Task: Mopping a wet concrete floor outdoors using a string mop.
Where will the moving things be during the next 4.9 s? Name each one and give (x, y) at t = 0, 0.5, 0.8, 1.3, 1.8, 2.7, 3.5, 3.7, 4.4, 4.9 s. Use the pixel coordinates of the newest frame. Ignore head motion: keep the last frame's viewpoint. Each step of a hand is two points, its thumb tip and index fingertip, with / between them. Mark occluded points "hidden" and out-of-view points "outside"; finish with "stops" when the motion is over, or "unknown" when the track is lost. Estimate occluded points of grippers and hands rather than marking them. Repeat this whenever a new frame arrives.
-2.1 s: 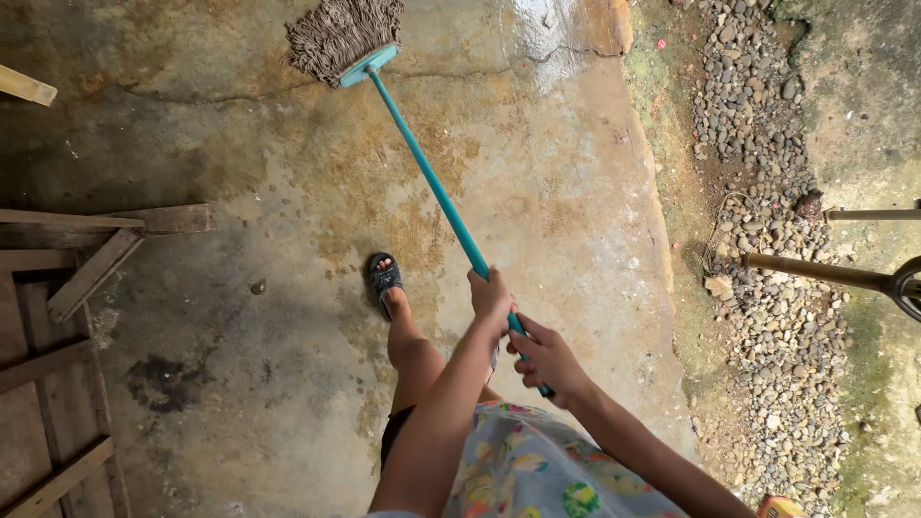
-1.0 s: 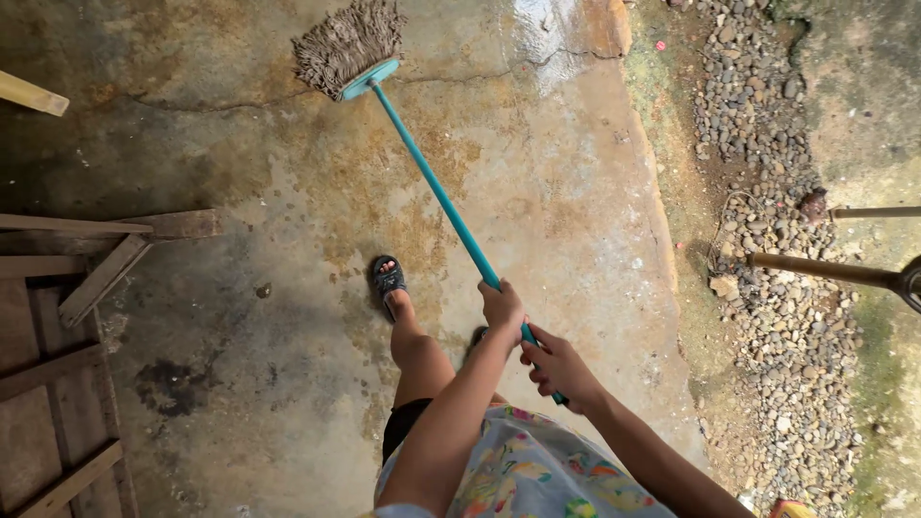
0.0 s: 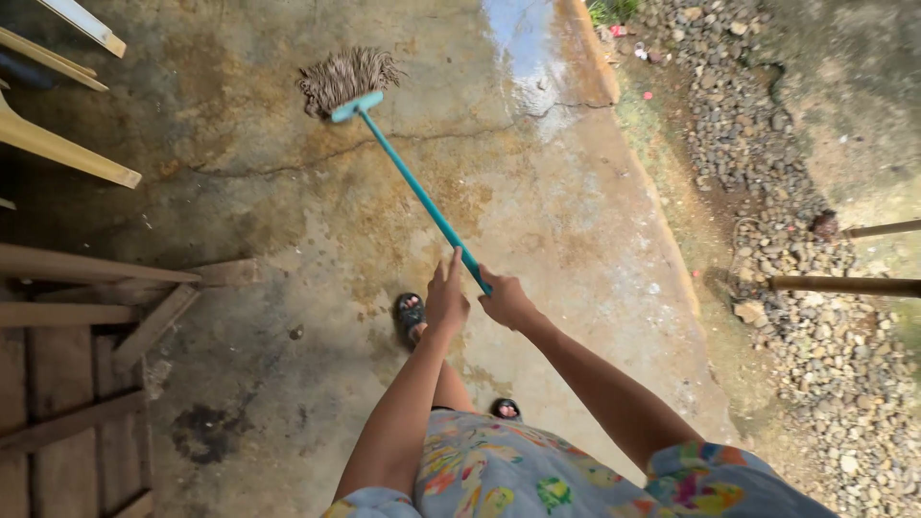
string mop with teal handle: (406, 174) (479, 286) (460, 272) (385, 194) (420, 266) (468, 342) (336, 242) (359, 276) (455, 403) (355, 317)
left hand: (457, 298)/(457, 249) (592, 371)/(585, 364) (550, 357)/(552, 351) (427, 374)/(418, 336) (471, 401)/(471, 353) (592, 435)/(594, 426) (434, 469)/(407, 428) (461, 451)/(435, 409) (567, 496)/(556, 461) (442, 485)/(401, 443)
right hand: (481, 299)/(480, 262) (629, 435)/(605, 377) (578, 418)/(570, 377) (444, 304)/(451, 267) (496, 398)/(490, 356) (609, 485)/(596, 439) (419, 337)/(413, 302) (460, 378)/(448, 340) outside/(590, 513) (440, 430)/(438, 391)

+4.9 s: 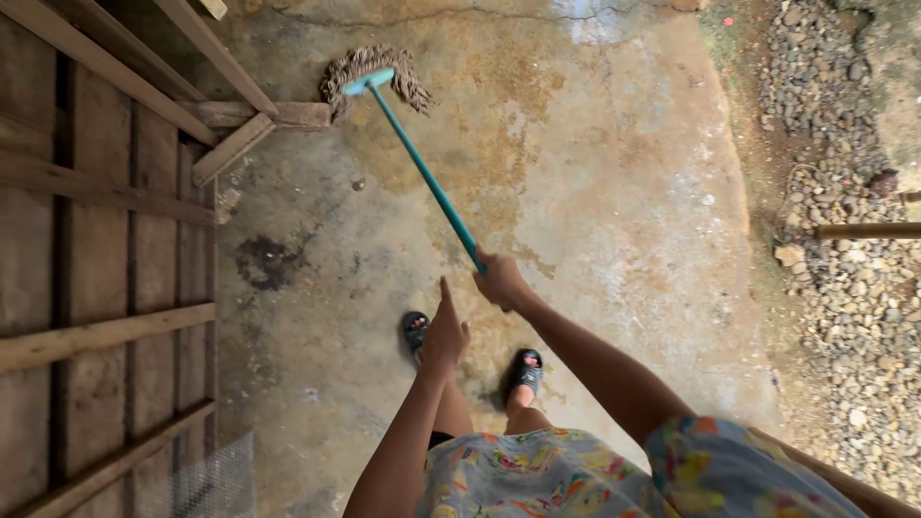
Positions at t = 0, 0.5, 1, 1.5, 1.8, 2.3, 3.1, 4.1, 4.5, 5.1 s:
string mop with teal handle: (414, 155) (386, 100) (446, 210) (480, 284) (456, 236) (401, 110) (444, 206) (439, 213) (392, 111) (429, 169)
left hand: (467, 323)/(438, 277) (435, 341)/(404, 299) (509, 361)/(486, 311) (553, 389)/(550, 370) (514, 367)/(487, 320) (455, 382)/(423, 342) (492, 357)/(465, 313) (480, 371)/(456, 329) (422, 386)/(390, 349) (465, 358)/(443, 315)
right hand: (474, 273)/(476, 244) (437, 206)/(442, 181) (514, 336)/(515, 298) (560, 433)/(555, 388) (517, 361)/(515, 327) (442, 207)/(448, 185) (504, 316)/(503, 287) (479, 322)/(486, 294) (423, 208)/(430, 185) (476, 283)/(482, 250)

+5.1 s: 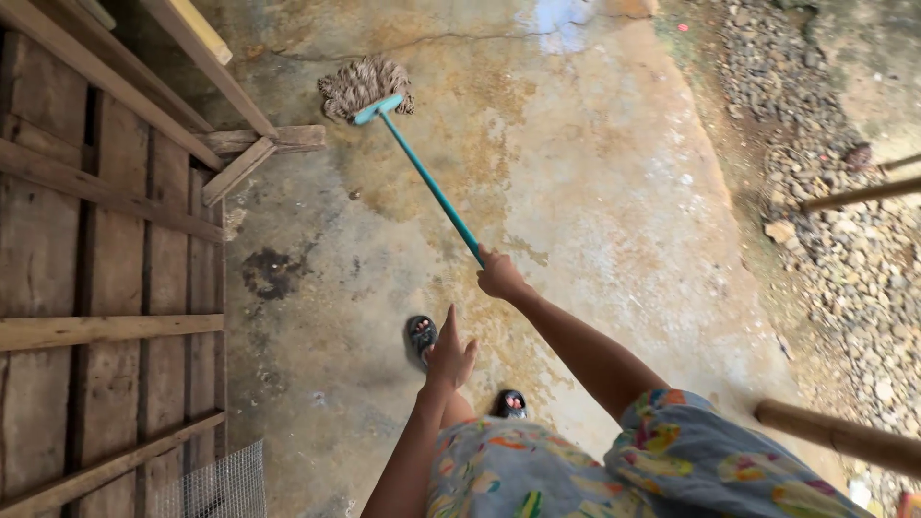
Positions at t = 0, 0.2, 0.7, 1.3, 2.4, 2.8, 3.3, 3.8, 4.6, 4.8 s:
string mop with teal handle: (422, 171) (453, 193) (531, 280) (466, 214) (491, 165) (598, 262) (586, 297) (539, 206) (521, 151) (569, 184)
left hand: (476, 342)/(450, 305) (517, 329)/(492, 293) (604, 365)/(589, 313) (517, 327)/(501, 284) (511, 315)/(499, 274) (672, 364)/(657, 301) (646, 395)/(633, 347) (558, 328)/(551, 286) (547, 326)/(539, 293) (603, 332)/(588, 288)
right hand: (479, 273)/(480, 241) (525, 293)/(527, 265) (643, 417)/(638, 367) (533, 338)/(529, 306) (562, 254)/(554, 237) (730, 361)/(704, 330) (697, 449)/(684, 415) (580, 316)/(576, 290) (567, 246)/(563, 228) (624, 275)/(616, 257)

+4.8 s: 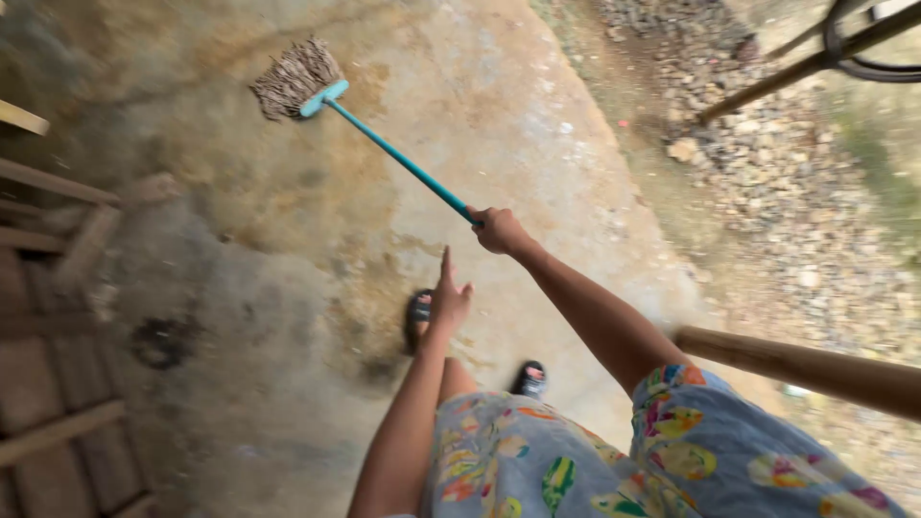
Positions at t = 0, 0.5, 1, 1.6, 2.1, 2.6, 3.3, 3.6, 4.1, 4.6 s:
string mop with teal handle: (391, 151) (506, 247) (495, 236) (388, 115) (415, 122) (540, 216) (521, 213) (479, 157) (424, 98) (536, 160)
left hand: (470, 289)/(444, 250) (618, 322)/(592, 280) (592, 325)/(574, 284) (461, 342)/(425, 317) (483, 326)/(450, 297) (620, 322)/(590, 274) (601, 315)/(574, 274) (556, 303)/(535, 265) (514, 309)/(485, 274) (622, 297)/(593, 256)
right hand: (475, 226)/(467, 210) (665, 349)/(642, 320) (628, 349)/(615, 321) (462, 201)/(458, 188) (495, 201)/(491, 185) (661, 313)/(648, 288) (641, 335)/(630, 307) (556, 261)/(547, 238) (494, 188)/(491, 174) (625, 250)/(616, 233)

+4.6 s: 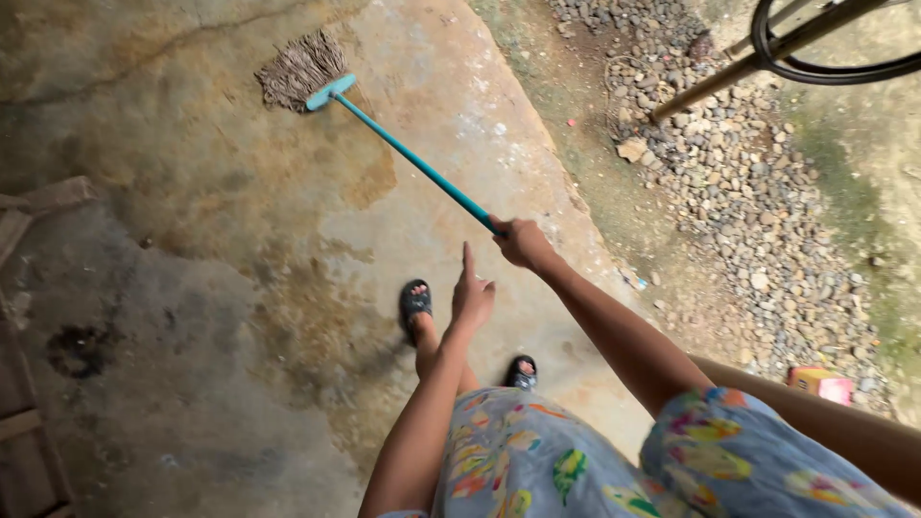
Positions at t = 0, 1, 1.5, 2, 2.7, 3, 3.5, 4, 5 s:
string mop with teal handle: (399, 147) (439, 196) (367, 78) (402, 114) (511, 253) (482, 227) (415, 117) (391, 93) (542, 255)
left hand: (492, 284)/(462, 243) (516, 309)/(481, 278) (453, 345)/(413, 327) (469, 325)/(433, 303) (605, 355)/(587, 311) (570, 338)/(549, 297) (492, 355)/(470, 322) (443, 337)/(419, 310) (639, 370)/(613, 322)
right hand: (496, 237)/(490, 220) (529, 309)/(521, 280) (436, 169)/(433, 147) (482, 208)/(476, 192) (651, 395)/(634, 357) (599, 360)/(587, 329) (499, 217)/(493, 202) (464, 187)/(461, 175) (691, 405)/(671, 367)

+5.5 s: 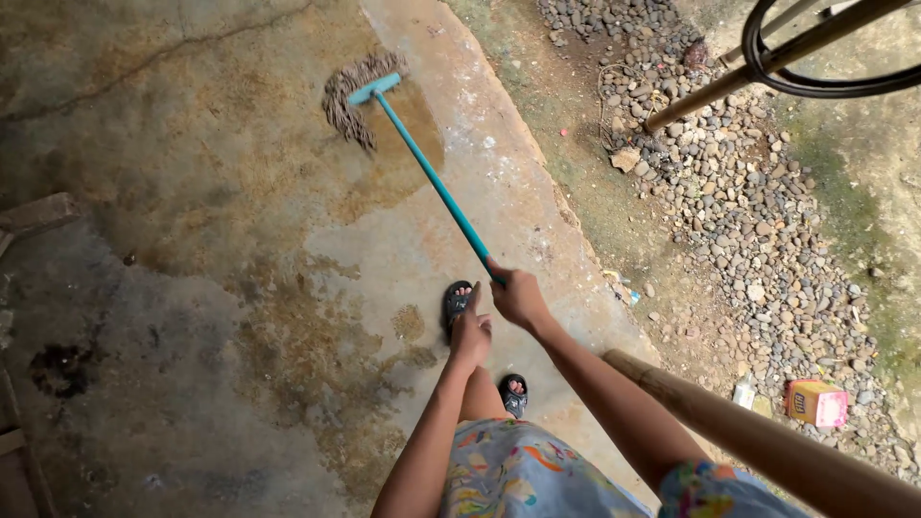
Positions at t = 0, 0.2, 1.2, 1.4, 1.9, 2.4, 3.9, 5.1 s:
string mop with teal handle: (422, 160) (393, 97) (460, 146) (497, 200) (491, 218) (453, 110) (528, 219) (406, 36)
left hand: (486, 322)/(479, 283) (470, 311)/(459, 274) (521, 300)/(509, 274) (577, 310)/(560, 294) (561, 316)/(540, 308) (467, 260)/(473, 256) (627, 336)/(602, 320) (443, 328)/(432, 318)
right hand: (495, 283)/(489, 260) (457, 204)/(455, 192) (550, 255)/(542, 233) (606, 333)/(597, 306) (584, 376)/(572, 360) (498, 228)/(503, 212) (641, 381)/(634, 355) (471, 139)/(471, 129)

